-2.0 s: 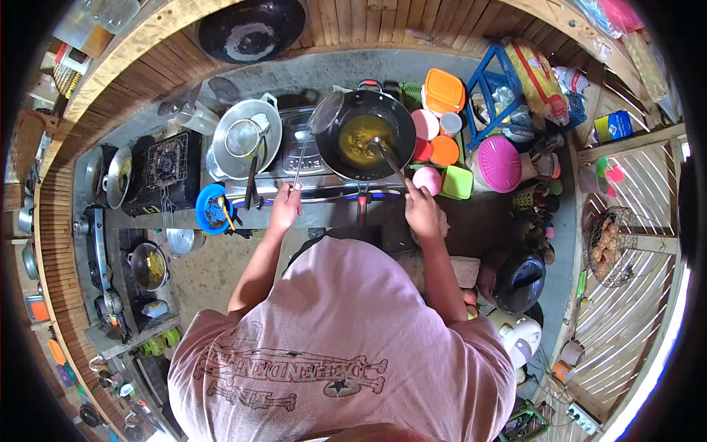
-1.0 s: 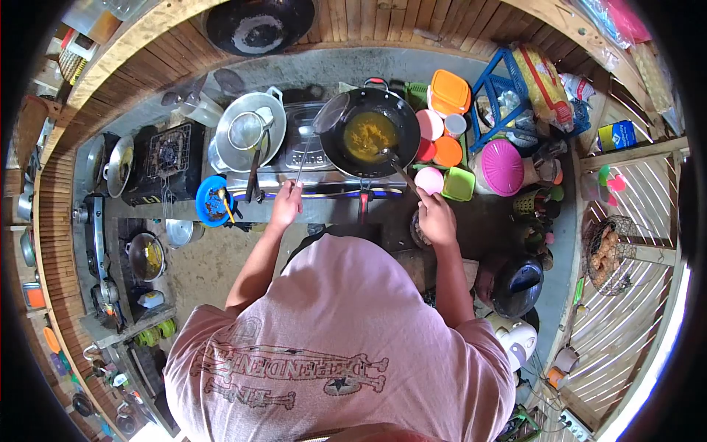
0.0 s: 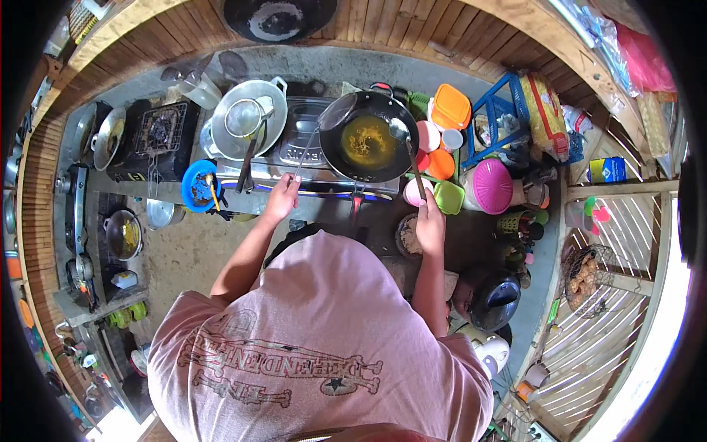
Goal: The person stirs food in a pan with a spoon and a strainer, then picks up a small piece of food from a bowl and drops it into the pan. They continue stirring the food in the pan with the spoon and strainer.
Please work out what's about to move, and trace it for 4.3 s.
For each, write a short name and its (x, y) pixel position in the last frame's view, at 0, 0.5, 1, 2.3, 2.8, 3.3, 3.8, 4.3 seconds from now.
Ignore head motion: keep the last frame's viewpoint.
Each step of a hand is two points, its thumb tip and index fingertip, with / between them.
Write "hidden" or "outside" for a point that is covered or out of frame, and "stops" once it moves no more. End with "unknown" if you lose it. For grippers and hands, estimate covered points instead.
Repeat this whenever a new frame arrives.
metal spatula with dark handle: (410, 154) (413, 151) (383, 145) (385, 139) (412, 157) (396, 145) (409, 153) (401, 151)
right hand: (424, 200)/(428, 186) (426, 179)/(427, 169) (397, 168)/(396, 161) (402, 168)/(402, 160) (423, 191)/(424, 179) (407, 173)/(408, 165) (421, 189)/(423, 178) (413, 180)/(415, 170)

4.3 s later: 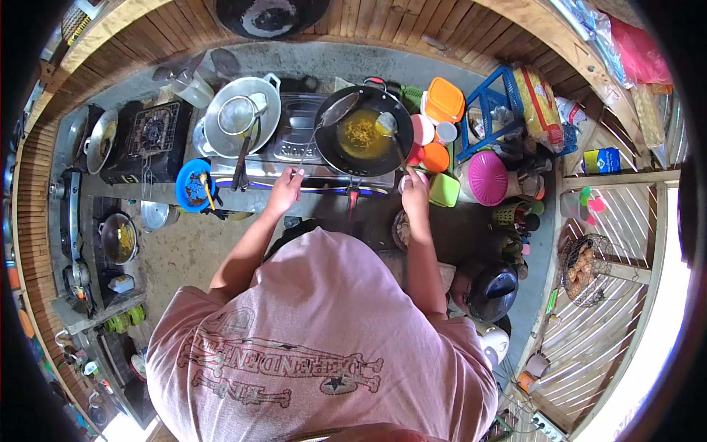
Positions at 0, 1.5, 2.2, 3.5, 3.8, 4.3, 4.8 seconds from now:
metal spatula with dark handle: (397, 145) (403, 154) (404, 156) (393, 140) (405, 141) (385, 136) (399, 148)
right hand: (408, 173)/(410, 163) (413, 192)/(413, 178) (414, 194)/(415, 181) (406, 175)/(407, 161) (415, 173)/(418, 162) (404, 171)/(403, 163) (410, 182)/(412, 173)

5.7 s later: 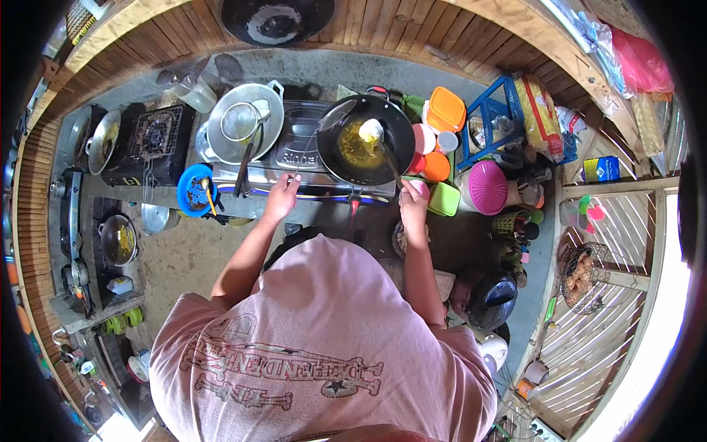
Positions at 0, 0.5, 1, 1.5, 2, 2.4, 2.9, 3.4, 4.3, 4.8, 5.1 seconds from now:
metal spatula with dark handle: (386, 154) (405, 156) (398, 147) (388, 155) (406, 157) (394, 145) (401, 154) (400, 152) (386, 156) (396, 181) (383, 166)
right hand: (405, 185)/(403, 177) (415, 188)/(416, 180) (413, 185)/(413, 176) (406, 186)/(402, 178) (417, 187)/(416, 178) (407, 184)/(404, 174) (412, 184)/(412, 175) (415, 191)/(418, 175) (402, 186)/(403, 171) (420, 212)/(419, 196) (401, 194)/(401, 179)

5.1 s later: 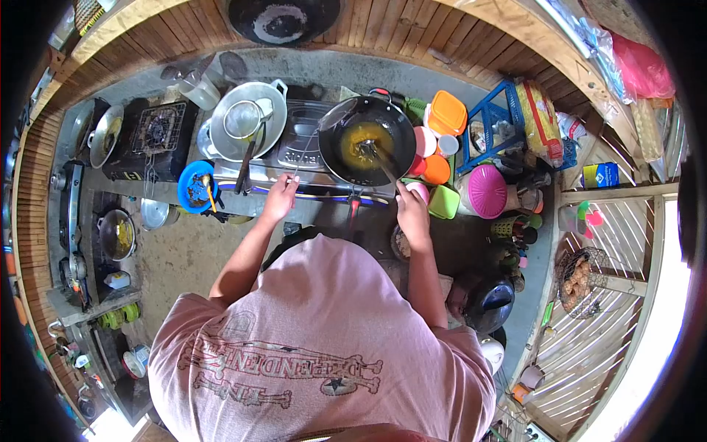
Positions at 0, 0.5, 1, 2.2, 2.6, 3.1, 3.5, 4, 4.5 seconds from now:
metal spatula with dark handle: (383, 167) (402, 180) (394, 169) (389, 173) (407, 152) (388, 151) (403, 148) (389, 144) (406, 153)
right hand: (400, 195)/(401, 180) (419, 211)/(419, 196) (410, 202)/(411, 187) (407, 202)/(409, 187) (424, 187)/(424, 176) (411, 176)/(407, 169) (419, 180)/(418, 172) (409, 179)/(405, 170) (419, 182)/(418, 173)

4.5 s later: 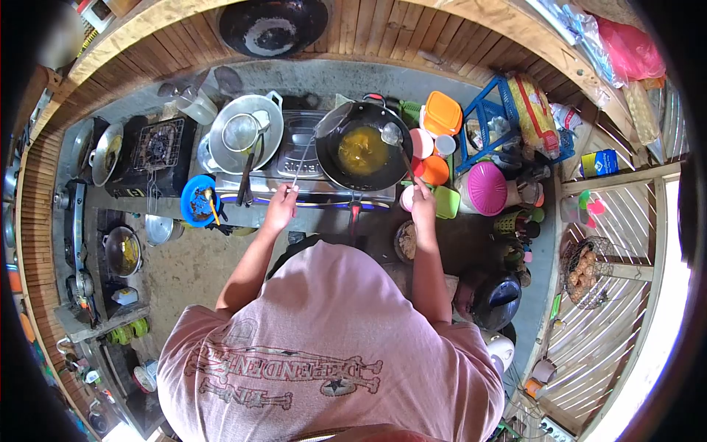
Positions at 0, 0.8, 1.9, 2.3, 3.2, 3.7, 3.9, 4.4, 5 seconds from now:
metal spatula with dark handle: (403, 156) (401, 158) (388, 150) (403, 159) (391, 158) (406, 154) (406, 176) (387, 168) (388, 183)
right hand: (418, 184)/(416, 175) (414, 184)/(413, 174) (407, 183)/(405, 173) (416, 185)/(415, 177) (406, 186)/(403, 178) (421, 195)/(421, 179) (425, 209)/(425, 192) (403, 197)/(406, 183) (408, 213)/(409, 198)

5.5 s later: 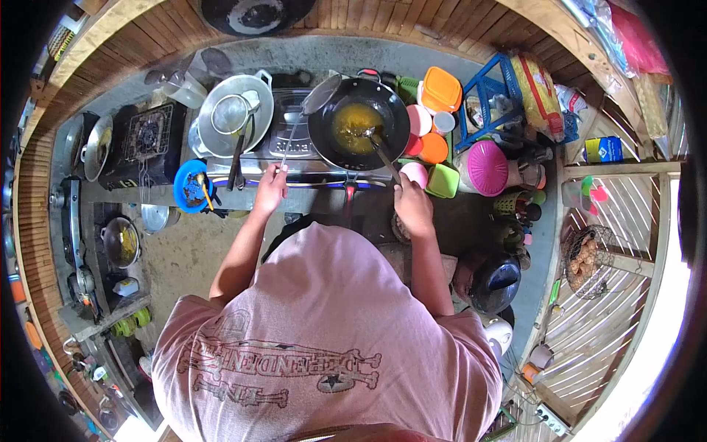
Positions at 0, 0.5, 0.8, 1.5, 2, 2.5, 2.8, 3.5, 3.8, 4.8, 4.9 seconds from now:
metal spatula with dark handle: (382, 156) (373, 165) (384, 157) (391, 148) (383, 152) (395, 140) (385, 134) (386, 140) (378, 154) (389, 162) (391, 166)
right hand: (400, 186)/(404, 174) (394, 191)/(396, 178) (404, 185)/(407, 172) (411, 178)/(413, 164) (400, 179)/(403, 168) (411, 170)/(415, 157) (396, 160)/(399, 148) (400, 166)/(402, 155) (398, 181)/(397, 168) (412, 193)/(410, 178) (414, 196)/(411, 182)

